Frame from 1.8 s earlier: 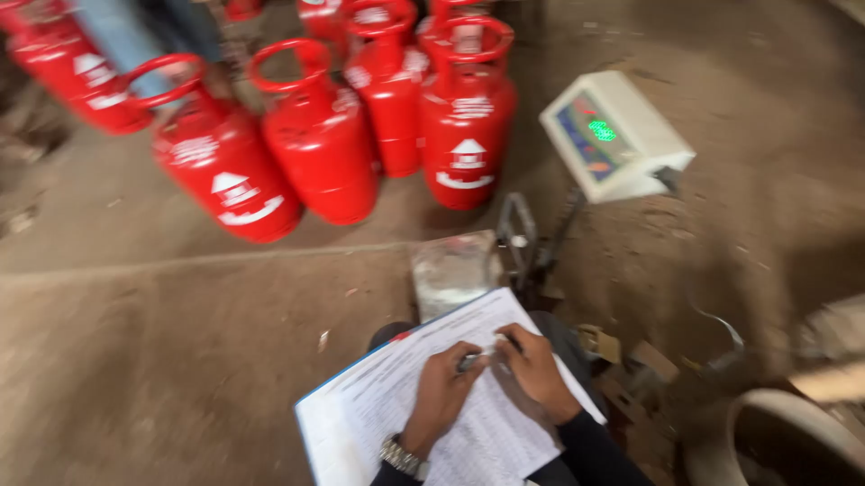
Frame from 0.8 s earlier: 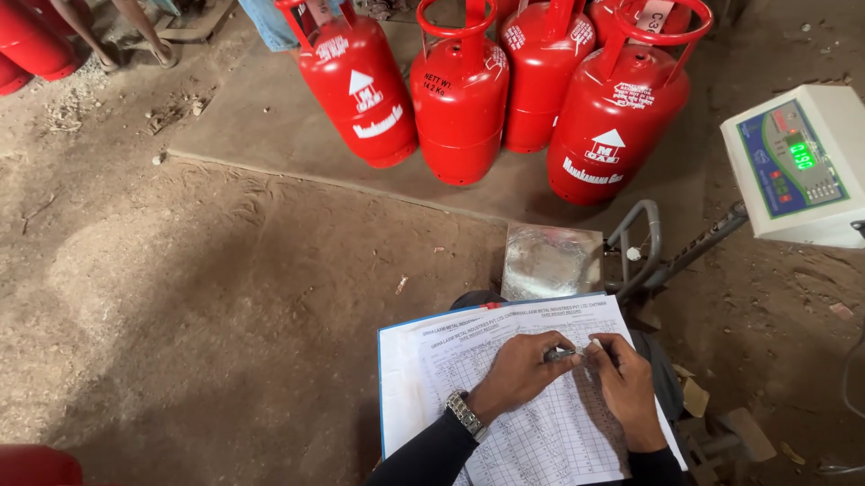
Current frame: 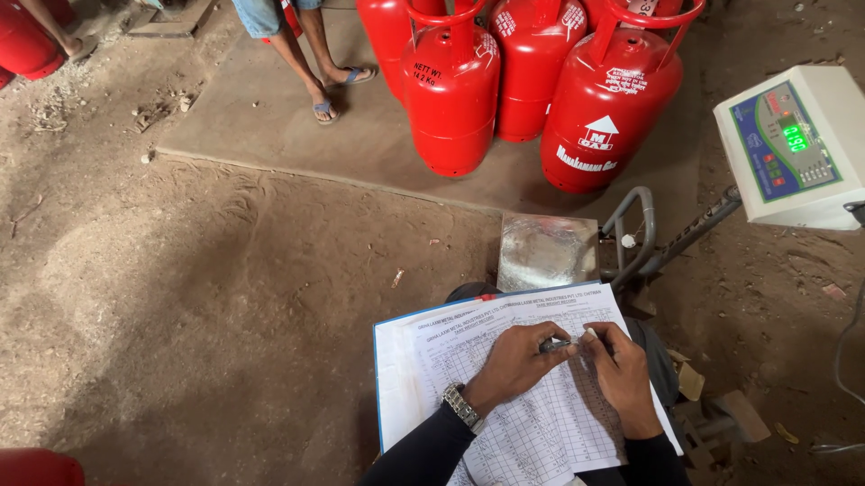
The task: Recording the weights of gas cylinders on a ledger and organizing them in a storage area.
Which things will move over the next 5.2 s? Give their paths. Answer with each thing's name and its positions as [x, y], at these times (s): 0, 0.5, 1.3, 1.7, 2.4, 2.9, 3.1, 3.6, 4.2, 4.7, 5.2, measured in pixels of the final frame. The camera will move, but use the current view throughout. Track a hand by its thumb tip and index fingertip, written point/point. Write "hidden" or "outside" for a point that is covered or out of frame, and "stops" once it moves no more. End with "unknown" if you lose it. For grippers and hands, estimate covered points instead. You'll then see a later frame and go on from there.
black pen: [554, 344] [555, 344] [552, 344] [553, 343] [554, 344] [554, 343] [555, 345] [556, 343] [544, 330] [478, 245] [530, 124]
small white chalk piece: [588, 333] [587, 333] [586, 333] [586, 333] [587, 332] [589, 333] [593, 335] [606, 341] [601, 331] stops
red gas cylinder: hidden hidden hidden hidden hidden hidden hidden [123, 399] [123, 399] [123, 399] [557, 192]
left hand: [575, 352]/[566, 342] [574, 353]/[566, 342] [573, 352]/[565, 340] [574, 352]/[565, 342] [576, 354]/[568, 342] [575, 353]/[566, 343] [576, 352]/[567, 343] [574, 351]/[567, 343] [564, 336]/[558, 334] [499, 228]/[496, 201] [546, 125]/[529, 120]
right hand: [587, 335]/[585, 330] [587, 336]/[584, 330] [584, 335]/[582, 330] [585, 336]/[583, 330] [587, 336]/[586, 330] [586, 336]/[585, 329] [592, 337]/[588, 331] [603, 345]/[602, 336] [599, 334]/[598, 328] [596, 337]/[595, 329] [591, 336]/[589, 331]

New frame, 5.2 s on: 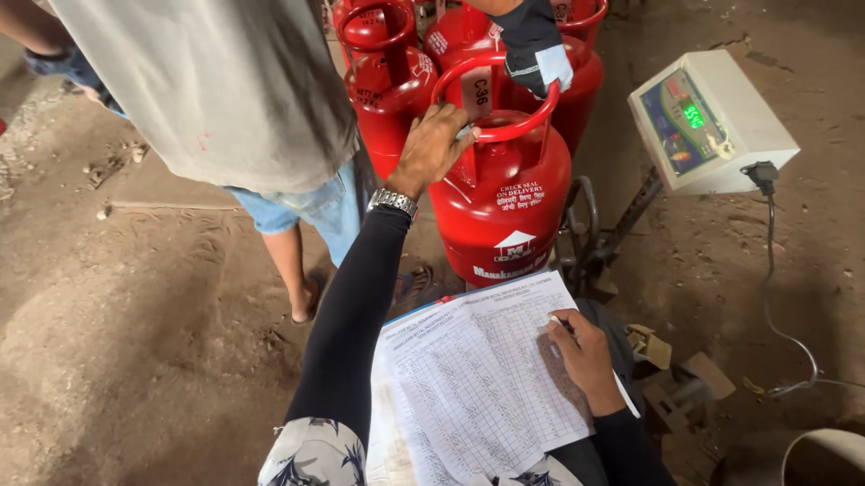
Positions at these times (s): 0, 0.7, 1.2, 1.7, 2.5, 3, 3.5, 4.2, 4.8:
black pen: [465, 132] [534, 145] [534, 123] [465, 263] [480, 316] [486, 317] [486, 316] [503, 377] [541, 387]
small white chalk piece: [554, 320] [556, 318] [557, 318] [558, 313] [558, 221] [532, 190] [546, 243] hidden hidden
blue ledger with record sheets: [487, 378] [487, 378] [487, 378] [487, 378] [487, 378] [487, 378] [487, 378] [487, 378] [487, 358]
red gas cylinder: [500, 192] [518, 197] [512, 199] [485, 200] stops
left hand: [478, 132]/[464, 128] [544, 150]/[524, 133] [551, 133]/[534, 136] [483, 251]/[501, 265] [498, 312]/[501, 323] [503, 314]/[504, 327] [502, 310]/[502, 321] [486, 346]/[520, 357] [445, 383]/[424, 346]
right hand: [551, 323]/[550, 319] [555, 323]/[554, 318] [554, 324]/[553, 319] [555, 316]/[553, 303] [558, 230]/[561, 219] [535, 195]/[535, 190] [550, 244]/[551, 241] [498, 385]/[499, 376] [524, 400]/[526, 380]

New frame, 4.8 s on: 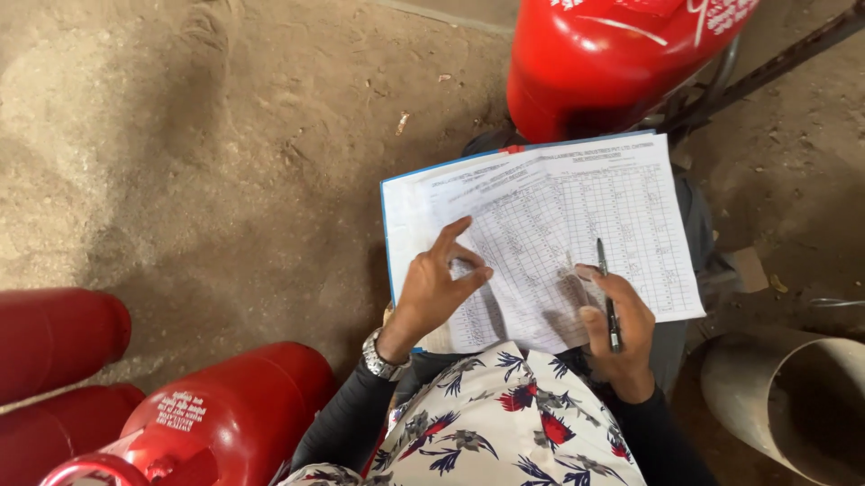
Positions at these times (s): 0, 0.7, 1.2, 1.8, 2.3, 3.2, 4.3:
black pen: [607, 294] [608, 293] [725, 302] [676, 289] [687, 297] [693, 297] [616, 258]
blue ledger with record sheets: [541, 246] [540, 240] [525, 234] [508, 240] stops
left hand: [490, 273]/[466, 224] [459, 237]/[462, 236] [610, 285]/[620, 249] [617, 295]/[618, 239] [618, 296]/[625, 234] [619, 296]/[626, 238] [613, 222]/[625, 216]
right hand: [584, 307]/[586, 281] [564, 306]/[587, 276] [709, 301]/[724, 275] [654, 265]/[655, 262] [666, 273]/[667, 278] [679, 276]/[675, 282] [608, 247]/[618, 223]

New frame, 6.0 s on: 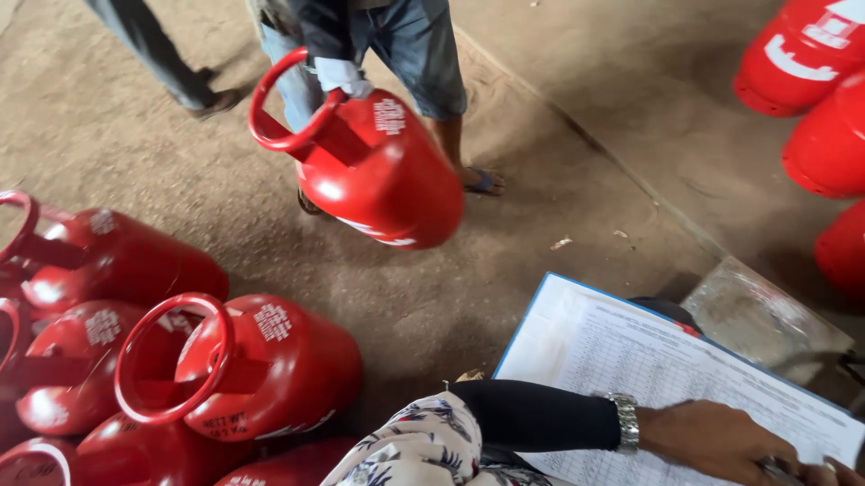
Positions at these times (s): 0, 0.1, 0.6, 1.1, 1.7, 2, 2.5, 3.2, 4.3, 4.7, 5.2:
black pen: [778, 470] [777, 476] [783, 420] outside outside outside outside [742, 372] [741, 385] [731, 372] [703, 482]
small white chalk piece: hidden hidden hidden [808, 453] [817, 452] [822, 457] [810, 452] [841, 458] outside [859, 351] hidden
red gas cylinder: [378, 169] [378, 169] [378, 169] [863, 286] outside outside outside stops
left hand: [775, 485]/[797, 471] outside/[785, 480] [830, 437]/[842, 420] outside outside outside outside [774, 388]/[757, 400] [767, 401]/[747, 409] [763, 381]/[747, 395] [707, 436]/[732, 480]
right hand: [838, 443]/[842, 436] [825, 464]/[831, 461] [818, 468]/[820, 457] [811, 459]/[810, 448] [812, 457]/[804, 448] [820, 461]/[814, 452] [812, 456]/[808, 443] [837, 463]/[843, 447] outside [848, 357]/[859, 358] [704, 479]/[724, 479]

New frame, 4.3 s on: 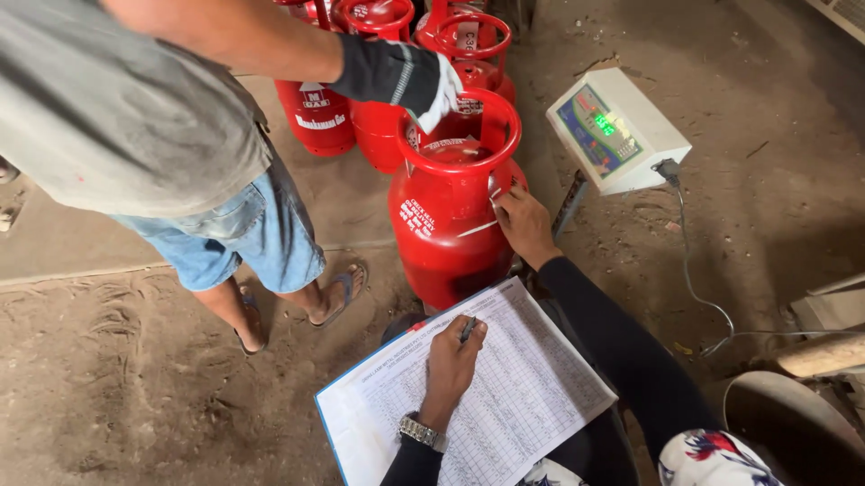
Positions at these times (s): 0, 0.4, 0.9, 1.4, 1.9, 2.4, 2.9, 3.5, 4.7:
black pen: [468, 329] [459, 327] [513, 406] [588, 411] [546, 463] [584, 401] [554, 468] [494, 435] [496, 427]
small white chalk piece: [493, 197] [481, 251] hidden hidden hidden hidden hidden hidden hidden
blue ledger with record sheets: [466, 394] [466, 394] [466, 394] [460, 387] [473, 387] [475, 389] [488, 390] [487, 382] [489, 376]
left hand: [483, 325]/[484, 337] [472, 315]/[479, 327] [491, 373]/[524, 379] [516, 415]/[500, 390] [430, 386]/[414, 361] [390, 405]/[344, 368] [420, 404]/[406, 376] [413, 410]/[386, 376] [411, 408]/[384, 374]
right hand: [498, 206]/[498, 204] [483, 258]/[485, 254] [509, 409]/[511, 399] [554, 421]/[588, 380] [519, 466]/[507, 428] [555, 420]/[582, 374] [523, 484]/[497, 452] [469, 429]/[472, 429] [469, 416]/[476, 422]

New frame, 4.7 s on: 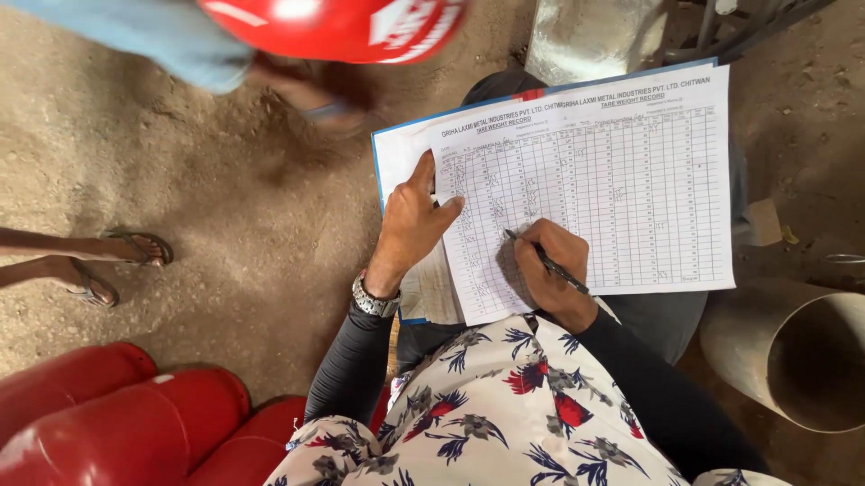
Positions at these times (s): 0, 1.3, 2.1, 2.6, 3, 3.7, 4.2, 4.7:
black pen: [547, 263] [549, 273] [648, 225] [586, 156] [591, 146] [608, 137] [568, 198] [593, 257]
red gas cylinder: [338, 22] outside outside stops
left hand: [457, 201]/[439, 149] outside [637, 143]/[663, 161] [614, 150]/[630, 146] [616, 150]/[618, 156] [633, 140]/[628, 153] [562, 168]/[612, 177] [443, 194]/[431, 167]
right hand: [521, 239]/[527, 248] [516, 259]/[523, 267] [642, 212]/[663, 184] [676, 179]/[675, 167] outside outside [564, 230]/[566, 207] [574, 262]/[575, 240]

